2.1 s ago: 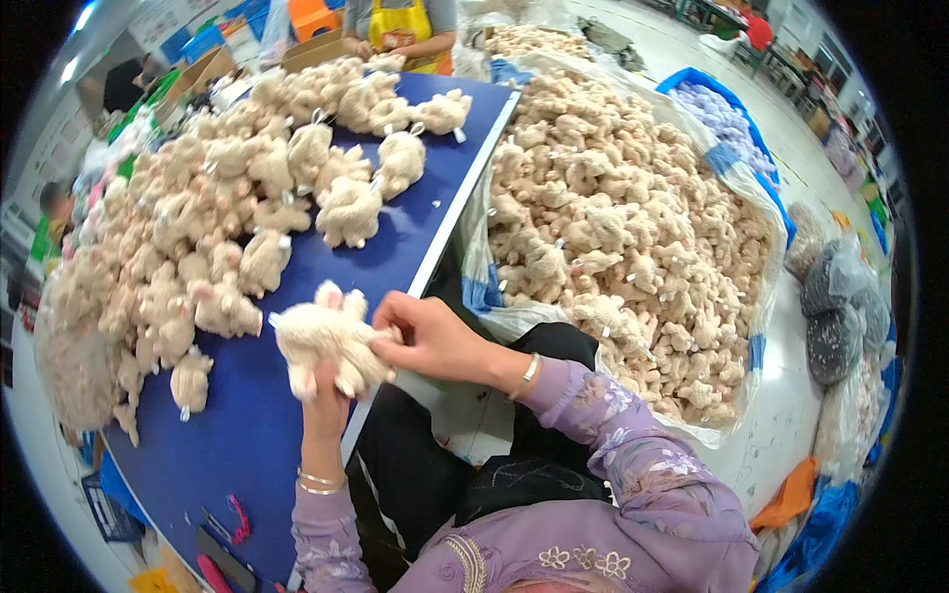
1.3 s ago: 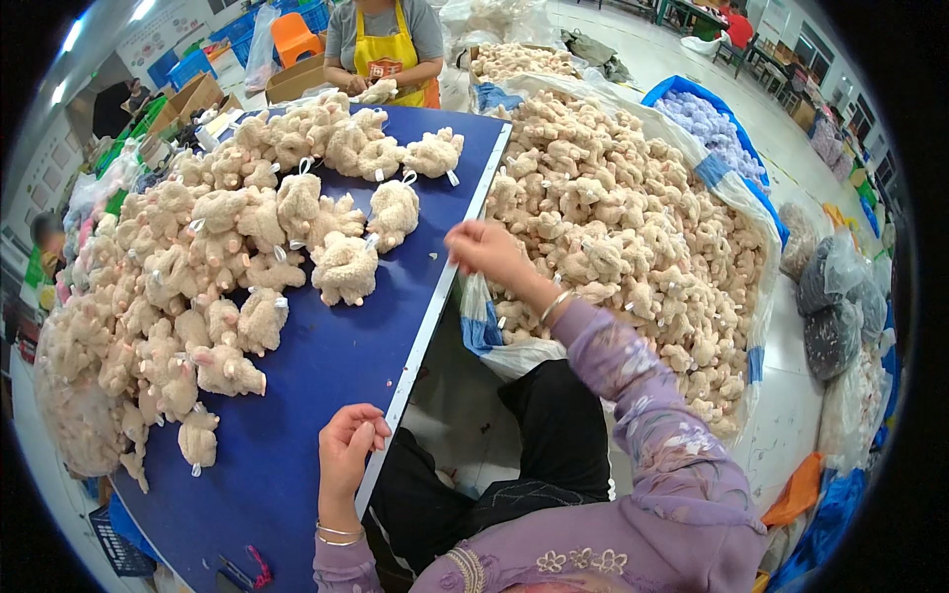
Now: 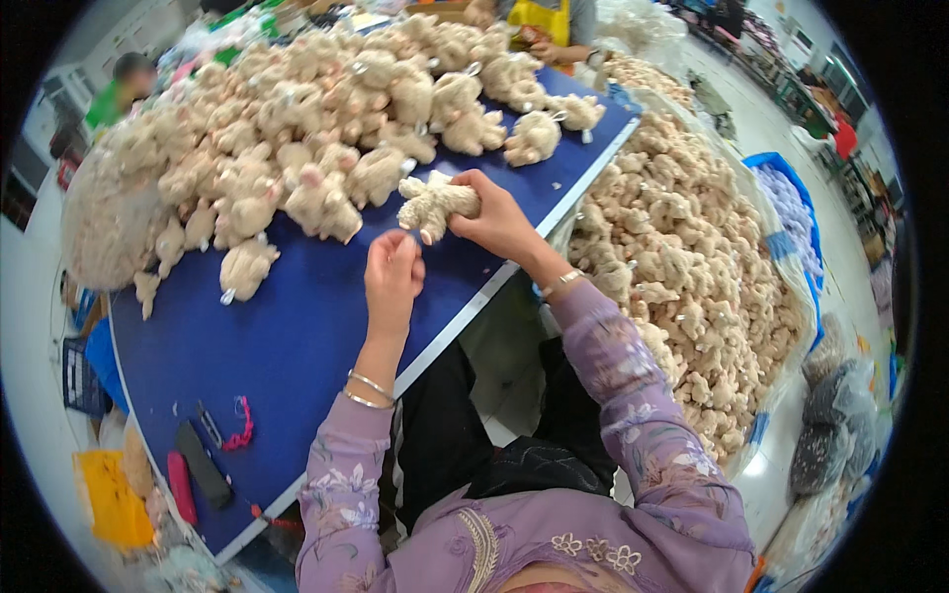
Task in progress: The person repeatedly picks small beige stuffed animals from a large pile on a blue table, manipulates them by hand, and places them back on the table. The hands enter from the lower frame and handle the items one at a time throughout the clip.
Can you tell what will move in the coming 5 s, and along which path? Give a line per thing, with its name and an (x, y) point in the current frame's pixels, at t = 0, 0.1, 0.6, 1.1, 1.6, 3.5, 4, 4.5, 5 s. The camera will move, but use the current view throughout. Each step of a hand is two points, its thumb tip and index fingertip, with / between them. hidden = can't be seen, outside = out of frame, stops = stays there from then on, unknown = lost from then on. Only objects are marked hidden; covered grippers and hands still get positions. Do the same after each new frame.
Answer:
beige plush bunny: (436, 205) (436, 233) (465, 255) (401, 230) (419, 251) (391, 245) (517, 158) hidden hidden
beige plush bunny: (246, 267) (246, 267) (246, 267) (246, 267) (246, 267) (246, 267) (246, 267) (319, 263) (401, 242)
left hand: (405, 238)/(409, 240) (405, 235)/(413, 233) (464, 280)/(443, 244) (385, 237)/(414, 222) (426, 244)/(432, 226) (393, 234)/(388, 222) (404, 255)/(368, 213) (292, 270)/(296, 265) (378, 243)/(396, 231)
right hand: (454, 219)/(455, 188) (457, 247)/(450, 215) (472, 240)/(473, 223) (446, 264)/(450, 252) (451, 247)/(446, 245) (440, 289)/(447, 272) (584, 186)/(559, 173) (449, 264)/(443, 257) (447, 258)/(450, 247)

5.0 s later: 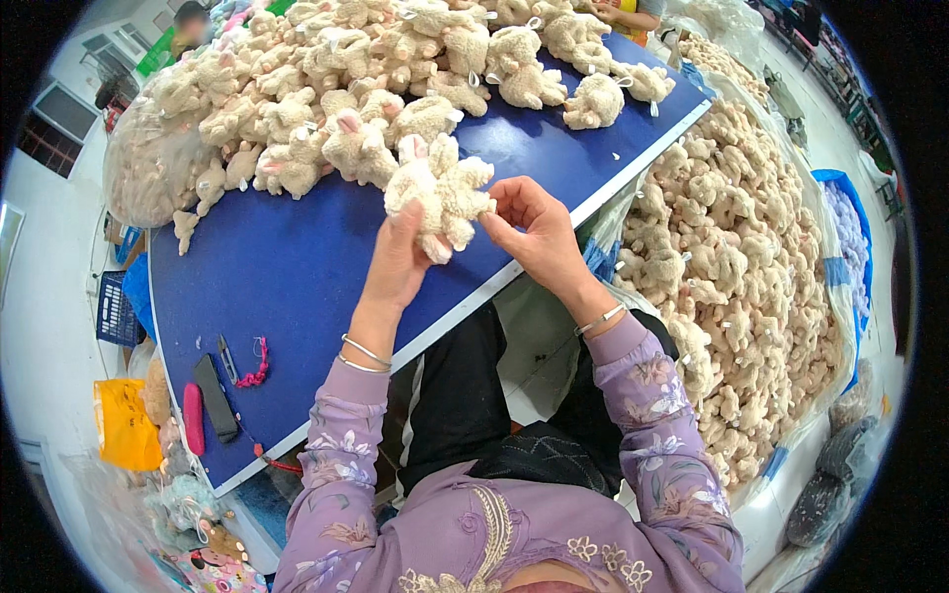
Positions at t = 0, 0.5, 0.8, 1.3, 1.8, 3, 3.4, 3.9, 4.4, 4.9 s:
beige plush bunny: (436, 194) (432, 199) (435, 200) (432, 202) (497, 181) hidden hidden hidden hidden hidden
beige plush bunny: (357, 150) (357, 150) (357, 150) (357, 150) (357, 150) (461, 196) (462, 192) (444, 195) (436, 195) (434, 193)
left hand: (410, 193)/(433, 183) (411, 196)/(423, 186) (414, 199)/(426, 186) (408, 194)/(423, 181) (431, 199)/(425, 178) (471, 205)/(444, 176) (455, 196)/(457, 176) (445, 190)/(447, 174) (434, 185)/(436, 171) (427, 188)/(433, 179)
right hand: (483, 216)/(488, 206) (477, 241)/(486, 229) (484, 218)/(494, 205) (486, 226)/(493, 216) (548, 187)/(524, 168) (470, 243)/(477, 199) (483, 220)/(468, 207) (491, 216)/(502, 199) (492, 227)/(502, 218) (469, 235)/(479, 212)

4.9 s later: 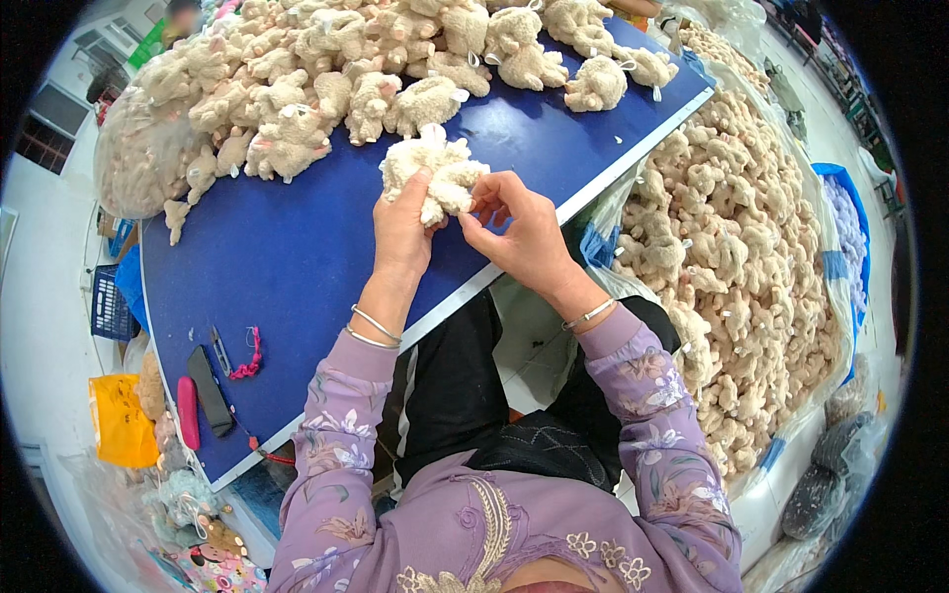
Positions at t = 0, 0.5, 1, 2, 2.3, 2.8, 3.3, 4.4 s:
beige plush bunny: (371, 107) (371, 107) (371, 107) (371, 116) (465, 162) (463, 188) (446, 174) (439, 168)
left hand: (424, 170)/(429, 162) (434, 166)/(433, 148) (437, 169)/(438, 154) (372, 130)/(363, 128) (446, 188)/(450, 180) (439, 185)/(461, 169) (416, 177)/(442, 162) (411, 172)/(423, 156)
right hand: (468, 219)/(478, 195) (489, 197)/(496, 197) (489, 214)/(498, 207) (494, 195)/(496, 180) (475, 215)/(477, 166) (490, 200)/(477, 194) (488, 195)/(498, 184) (482, 203)/(487, 196)

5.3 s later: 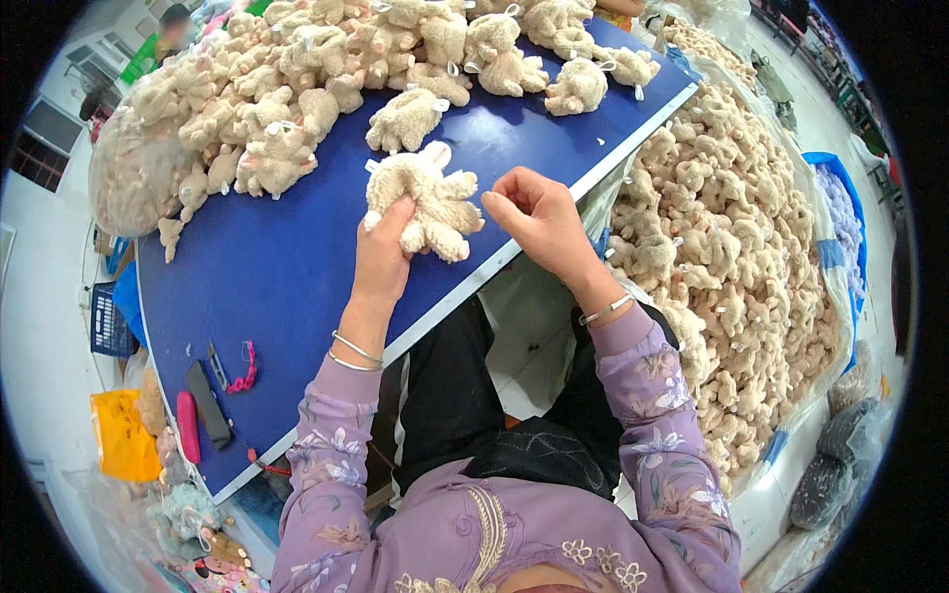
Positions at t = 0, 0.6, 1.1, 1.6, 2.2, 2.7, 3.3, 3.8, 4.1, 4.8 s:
beige plush bunny: (423, 202) (474, 178) (466, 182) (456, 196) (457, 200) (457, 201) (566, 160) hidden hidden hidden
beige plush bunny: (405, 120) (405, 120) (405, 120) (405, 120) (405, 120) (405, 120) (405, 120) (424, 142) (439, 194) (439, 186)
left hand: (409, 195)/(422, 187) (434, 202)/(435, 197) (438, 213)/(425, 199) (442, 208)/(434, 196) (451, 223)/(441, 207) (450, 223)/(439, 207) (439, 183)/(426, 164) (405, 146)/(410, 132) (401, 182)/(433, 165) (444, 195)/(441, 170)
right hand: (482, 206)/(488, 204) (504, 179)/(503, 180) (501, 179)/(492, 185) (486, 194)/(491, 198) (470, 219)/(472, 205) (483, 201)/(485, 199) (617, 137)/(580, 122) (497, 189)/(499, 180) (477, 208)/(480, 179) (500, 171)/(500, 181)

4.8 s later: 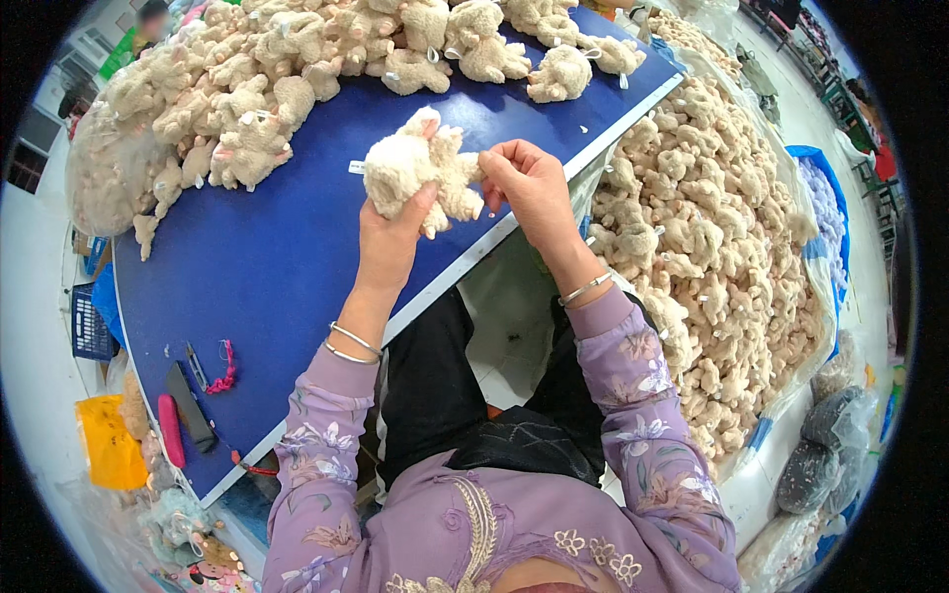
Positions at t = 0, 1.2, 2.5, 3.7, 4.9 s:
beige plush bunny: (249, 151) (249, 151) (352, 196) (432, 186) (387, 182)
left hand: (423, 182)/(420, 157) (400, 166)/(398, 142) (337, 190)/(356, 160) (427, 210)/(390, 159) (390, 185)/(391, 164)
right hand: (482, 158)/(481, 168) (460, 202)/(468, 200) (456, 209)/(453, 187) (452, 202)/(451, 170) (440, 220)/(455, 200)

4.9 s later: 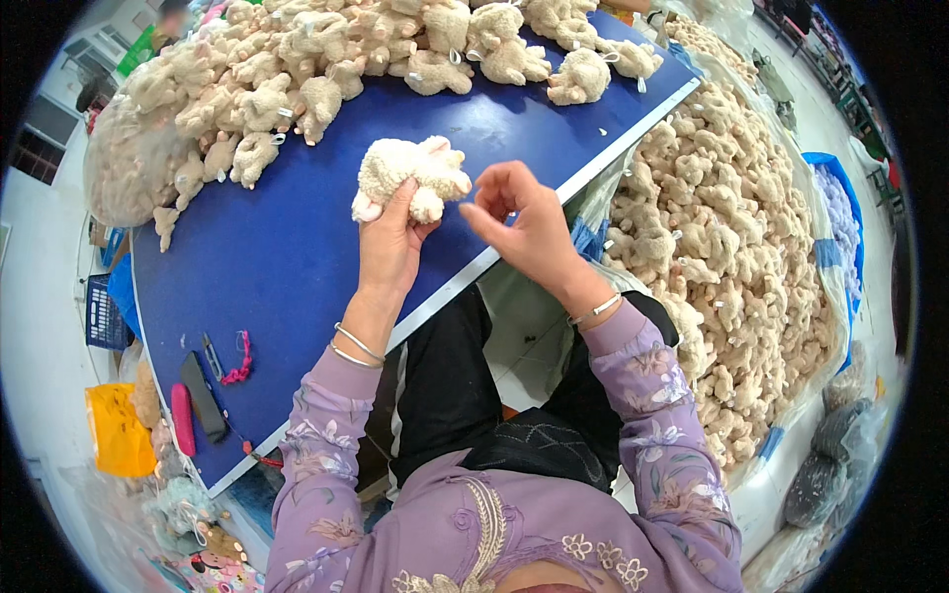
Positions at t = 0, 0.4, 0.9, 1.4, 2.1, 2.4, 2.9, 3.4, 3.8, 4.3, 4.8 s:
beige plush bunny: (411, 179) (419, 185) (459, 188) (816, 131) hidden hidden hidden hidden hidden hidden hidden
beige plush bunny: (317, 107) (317, 107) (317, 107) (317, 107) (467, 159) (454, 189) (428, 184) (424, 190) (416, 182) (421, 183) (413, 184)
left hand: (413, 183)/(414, 163) (423, 185)/(424, 163) (441, 191)/(450, 180) (352, 118)/(323, 102) (448, 190)/(447, 185) (450, 197)/(446, 174) (421, 182)/(432, 163) (419, 184)/(434, 179) (407, 180)/(422, 172) stops
right hand: (462, 218)/(477, 198) (447, 242)/(458, 229) (488, 182)/(482, 181) (617, 131)/(562, 123) (476, 198)/(478, 166) (470, 219)/(465, 201) (476, 201)/(485, 184) (488, 205)/(493, 190) (455, 222)/(465, 204) (472, 229)/(474, 214) (475, 199)/(487, 182)

